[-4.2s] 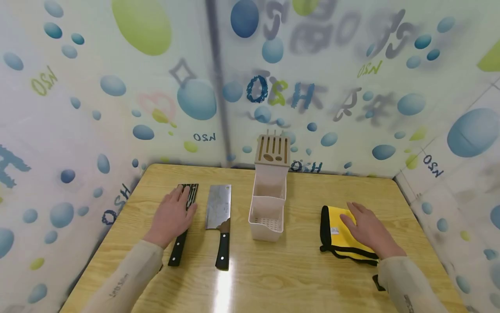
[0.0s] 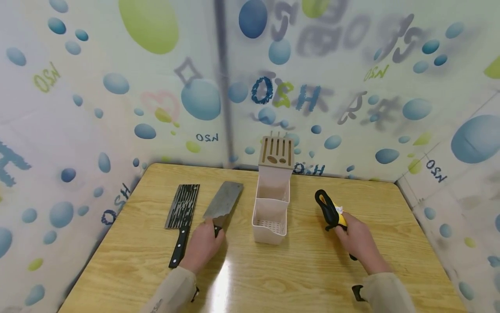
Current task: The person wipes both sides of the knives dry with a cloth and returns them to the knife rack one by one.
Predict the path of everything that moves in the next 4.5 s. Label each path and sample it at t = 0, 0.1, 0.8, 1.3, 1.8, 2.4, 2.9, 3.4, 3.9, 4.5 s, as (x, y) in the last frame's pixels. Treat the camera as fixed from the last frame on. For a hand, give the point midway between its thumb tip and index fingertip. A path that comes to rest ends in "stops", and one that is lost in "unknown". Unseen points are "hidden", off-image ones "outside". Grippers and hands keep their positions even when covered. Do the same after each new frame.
silver cleaver with black handle: (220, 209) (221, 207) (222, 191) (232, 184) (238, 179) (251, 174) (259, 174) (263, 176) (266, 177) (269, 178)
yellow cloth with black trim: (334, 216) (333, 215) (326, 211) (325, 205) (322, 198) (318, 186) (311, 174) (305, 169) (298, 166) (296, 167)
left hand: (212, 228) (213, 227) (214, 220) (221, 215) (228, 210) (239, 203) (247, 205) (251, 205) (254, 205) (255, 207)
right hand: (333, 225) (332, 224) (329, 217) (325, 209) (322, 202) (320, 190) (316, 183) (312, 176) (296, 175) (291, 175)

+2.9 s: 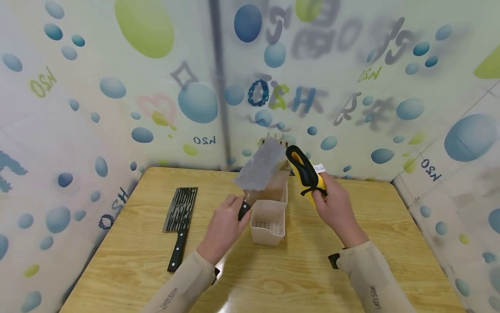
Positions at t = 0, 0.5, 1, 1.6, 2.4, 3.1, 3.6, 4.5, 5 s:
silver cleaver with black handle: (256, 176) (261, 177) (263, 178) (266, 180) (265, 182) (264, 181) (265, 181) (261, 178) (261, 179)
yellow cloth with black trim: (307, 175) (301, 169) (294, 167) (293, 168) (294, 164) (295, 168) (297, 161) (290, 170) (289, 169)
right hand: (312, 183) (308, 177) (293, 175) (288, 176) (290, 168) (283, 169) (288, 163) (277, 177) (275, 177)

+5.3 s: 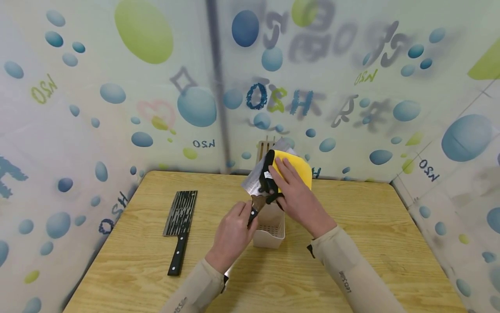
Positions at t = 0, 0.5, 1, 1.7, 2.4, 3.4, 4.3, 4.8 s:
silver cleaver with black handle: (259, 181) (255, 179) (256, 179) (251, 179) (275, 157) (287, 150) (253, 178) (259, 171)
yellow cloth with black trim: (287, 171) (284, 175) (285, 173) (282, 179) (278, 182) (285, 176) (286, 175) (292, 164)
left hand: (249, 208) (249, 208) (249, 208) (249, 205) (249, 207) (252, 209) (254, 202) (255, 197)
right hand: (271, 182) (268, 186) (270, 183) (264, 191) (259, 196) (263, 182) (267, 183) (275, 170)

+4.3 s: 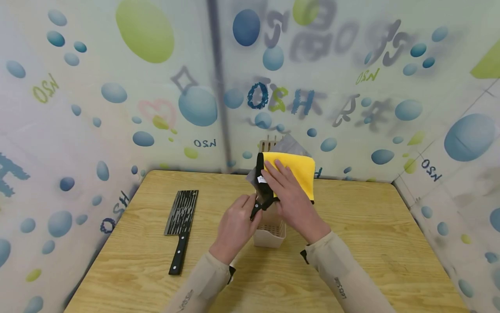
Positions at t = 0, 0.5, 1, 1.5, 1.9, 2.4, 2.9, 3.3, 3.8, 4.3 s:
silver cleaver with black handle: (254, 177) (260, 170) (257, 168) (263, 171) (266, 171) (263, 171) (259, 169) (256, 168) (255, 167) (260, 157)
yellow cloth with black trim: (287, 175) (293, 163) (289, 169) (295, 162) (300, 156) (294, 161) (287, 167) (284, 172) (283, 175) (278, 179)
right hand: (268, 182) (276, 170) (272, 177) (280, 169) (286, 163) (282, 167) (275, 176) (272, 182) (268, 189) (263, 196)

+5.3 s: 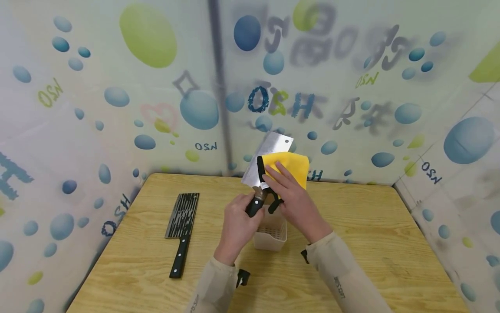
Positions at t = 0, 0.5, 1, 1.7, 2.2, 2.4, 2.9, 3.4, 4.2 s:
silver cleaver with black handle: (255, 170) (264, 153) (265, 153) (264, 177) (263, 181) (262, 184) (273, 145) (254, 202) (274, 145)
yellow cloth with black trim: (284, 173) (281, 176) (278, 176) (291, 162) (285, 164) (282, 165) (274, 173) (274, 169) (271, 173)
right hand: (272, 185) (267, 191) (265, 189) (282, 174) (274, 177) (273, 179) (269, 188) (270, 183) (263, 186)

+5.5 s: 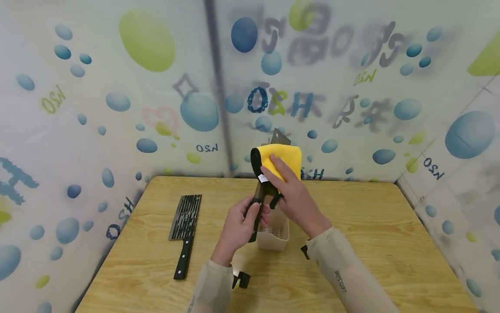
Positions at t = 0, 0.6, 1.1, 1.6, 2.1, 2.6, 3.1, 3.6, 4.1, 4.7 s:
silver cleaver with black handle: (260, 189) (272, 148) (258, 189) (267, 181) (269, 177) (264, 179) (256, 180) (256, 181) (260, 178) (259, 177)
yellow cloth with black trim: (278, 165) (275, 175) (278, 170) (284, 155) (288, 147) (285, 156) (280, 168) (279, 170) (284, 159) (284, 160)
right hand: (270, 179) (268, 190) (272, 183) (276, 166) (280, 158) (277, 169) (273, 181) (273, 182) (277, 171) (278, 172)

